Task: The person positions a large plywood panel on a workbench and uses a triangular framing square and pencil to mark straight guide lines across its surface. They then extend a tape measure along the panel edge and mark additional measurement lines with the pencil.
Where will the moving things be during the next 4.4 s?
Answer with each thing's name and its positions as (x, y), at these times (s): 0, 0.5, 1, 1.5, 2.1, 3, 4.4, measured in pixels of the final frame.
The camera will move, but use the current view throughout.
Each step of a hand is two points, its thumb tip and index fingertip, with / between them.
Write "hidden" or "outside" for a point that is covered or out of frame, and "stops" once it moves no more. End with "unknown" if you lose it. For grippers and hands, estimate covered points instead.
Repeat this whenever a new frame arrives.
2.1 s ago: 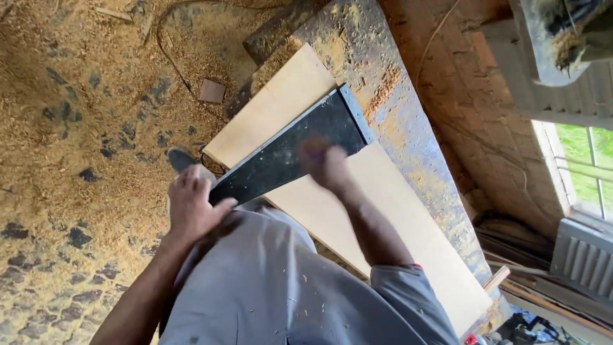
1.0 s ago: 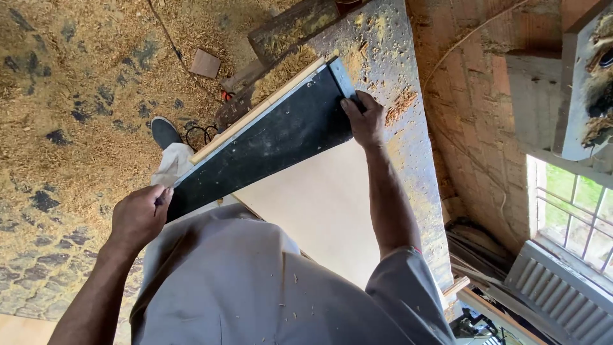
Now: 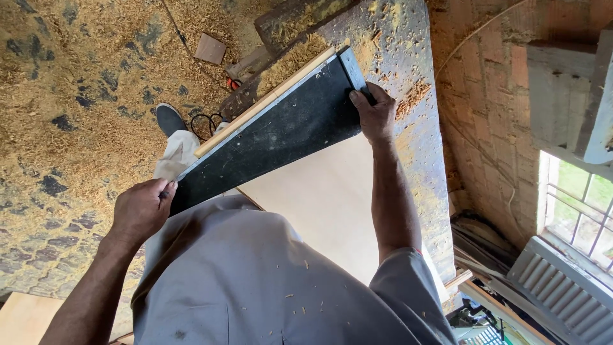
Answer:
black triangular framing square: (280, 131) (280, 132) (292, 124) (298, 124) (280, 128) (222, 336) outside
purple pencil: (165, 194) (161, 188) (298, 92) (329, 73) (120, 225) hidden outside
left hand: (175, 185)/(166, 197) (170, 180)/(159, 192) (302, 100)/(307, 90) (333, 76)/(343, 60) (130, 225)/(125, 225) (150, 242)/(138, 232) outside
right hand: (353, 93)/(355, 90) (352, 93)/(355, 88) (346, 94)/(359, 92) (342, 94)/(357, 89) (354, 101)/(365, 103) (218, 325)/(229, 317) outside

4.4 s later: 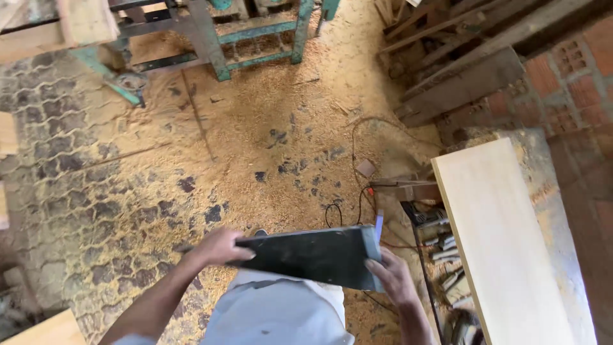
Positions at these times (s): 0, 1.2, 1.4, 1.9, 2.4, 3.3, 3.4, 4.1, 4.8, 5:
black triangular framing square: (311, 256) (423, 300) (487, 313) outside outside outside stops
purple pencil: (378, 232) outside outside outside outside outside outside outside outside outside
left hand: (254, 260)/(246, 254) (361, 285)/(352, 285) (432, 300)/(423, 299) outside outside outside outside outside outside outside
right hand: (369, 263)/(363, 256) outside outside outside outside outside outside outside outside outside

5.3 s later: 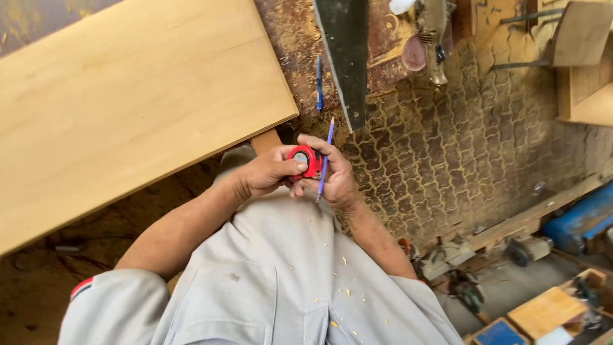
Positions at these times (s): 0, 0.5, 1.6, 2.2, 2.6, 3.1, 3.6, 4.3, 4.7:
purple pencil: (326, 158) (297, 181) (300, 132) (291, 117) (294, 117) (294, 116) (314, 129) (298, 125) (296, 122)
red tape measure: (304, 162) (267, 185) (154, 28) (177, 7) outside outside outside outside outside
left hand: (298, 162)/(310, 161) (278, 189)/(281, 179) (189, 45)/(173, 41) (211, 23)/(187, 14) outside outside outside outside outside
right hand: (299, 179)/(311, 142) (278, 187)/(280, 177) (273, 130)/(293, 120) (273, 111)/(285, 103) (275, 109)/(286, 103) (275, 107)/(286, 101) (310, 118)/(318, 108) (291, 107)/(292, 103) (287, 102)/(290, 99)

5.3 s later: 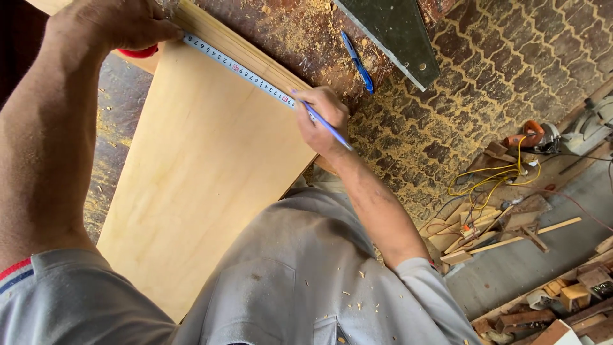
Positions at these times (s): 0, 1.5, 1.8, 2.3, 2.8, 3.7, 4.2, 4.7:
purple pencil: (322, 121) (244, 64) (242, 63) (258, 58) (349, 157) (282, 271) (229, 298) (198, 321)
red tape measure: (139, 48) (151, 47) (151, 44) (175, 110) (288, 253) (337, 300) outside outside
left hand: (178, 35)/(159, 20) (182, 29)/(161, 31) (184, 27)/(163, 28) (202, 105)/(188, 108) (303, 236)/(298, 246) (328, 290)/(336, 292) (256, 341)/(265, 341) outside
right hand: (300, 98)/(300, 95) (215, 45)/(211, 38) (212, 44)/(209, 39) (230, 45)/(227, 39) (321, 149)/(319, 145) (275, 276)/(273, 272) (220, 301)/(218, 297) (184, 317)/(179, 312)

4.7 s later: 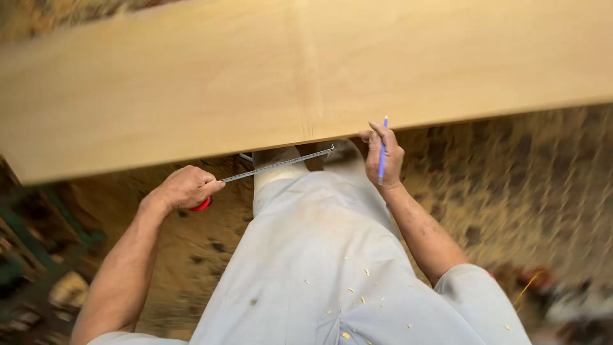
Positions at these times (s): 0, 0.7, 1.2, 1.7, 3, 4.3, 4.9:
purple pencil: (382, 151) (310, 145) (309, 144) (312, 142) (318, 146) (307, 87) (305, 62)
left hand: (222, 183)/(201, 194) (225, 10)/outside (239, 5)/outside (276, 5)/outside (273, 1)/outside (280, 3)/outside (277, 9)/outside
right hand: (373, 132)/(372, 122) (294, 132)/(316, 126) (296, 129)/(312, 127) (298, 128)/(312, 126) (315, 128)/(318, 126) (302, 71)/(306, 66) (300, 42)/(303, 37)

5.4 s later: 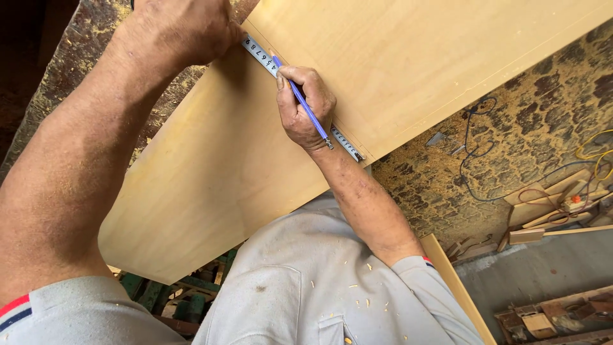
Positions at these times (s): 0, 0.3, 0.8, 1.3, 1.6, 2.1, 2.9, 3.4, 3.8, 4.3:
purple pencil: (301, 100) (299, 94) (345, 92) (401, 103) (391, 107) (346, 127) (215, 216) (177, 233) (205, 299) (185, 297)
red tape measure: hidden hidden hidden hidden hidden (357, 287) (276, 313) (178, 322) (115, 310) (94, 307)
left hand: (240, 37)/(217, 25) (241, 33)/(218, 19) (239, 81)/(227, 82) (314, 249)/(311, 258) (338, 251)/(342, 260) (344, 286)/(357, 284) (264, 303)/(274, 305) (173, 313)/(178, 315) (122, 302)/(117, 307) (112, 301)/(102, 301)
right hand: (286, 76)/(285, 70) (282, 74)/(281, 66) (330, 79)/(328, 65) (383, 97)/(390, 78) (379, 103)/(376, 87) (326, 134)/(323, 113) (202, 216)/(196, 209) (166, 229)/(161, 225) (198, 289)/(198, 280) (176, 290)/(178, 283)

